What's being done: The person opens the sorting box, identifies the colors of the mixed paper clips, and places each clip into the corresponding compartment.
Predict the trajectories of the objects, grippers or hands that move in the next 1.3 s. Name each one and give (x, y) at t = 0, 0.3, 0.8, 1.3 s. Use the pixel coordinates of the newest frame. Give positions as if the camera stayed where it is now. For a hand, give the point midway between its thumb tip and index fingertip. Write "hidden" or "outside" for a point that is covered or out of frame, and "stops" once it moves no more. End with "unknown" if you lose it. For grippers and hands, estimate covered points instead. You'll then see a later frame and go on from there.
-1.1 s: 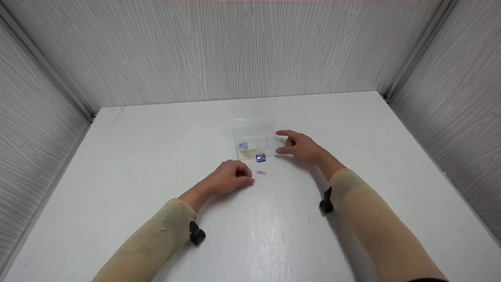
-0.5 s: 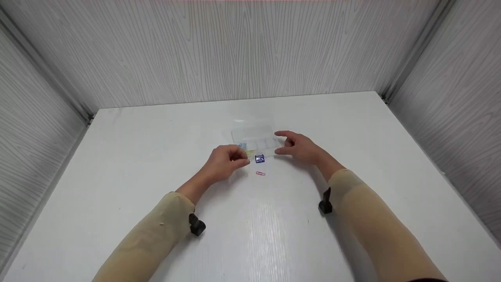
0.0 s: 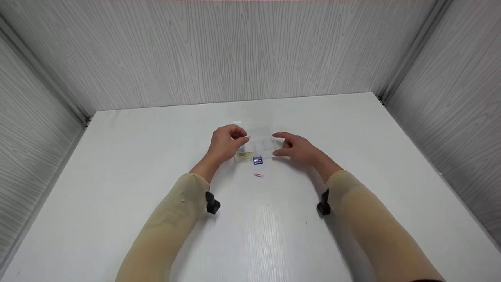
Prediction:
left hand: (244, 134) (247, 132) (251, 143) (254, 170)

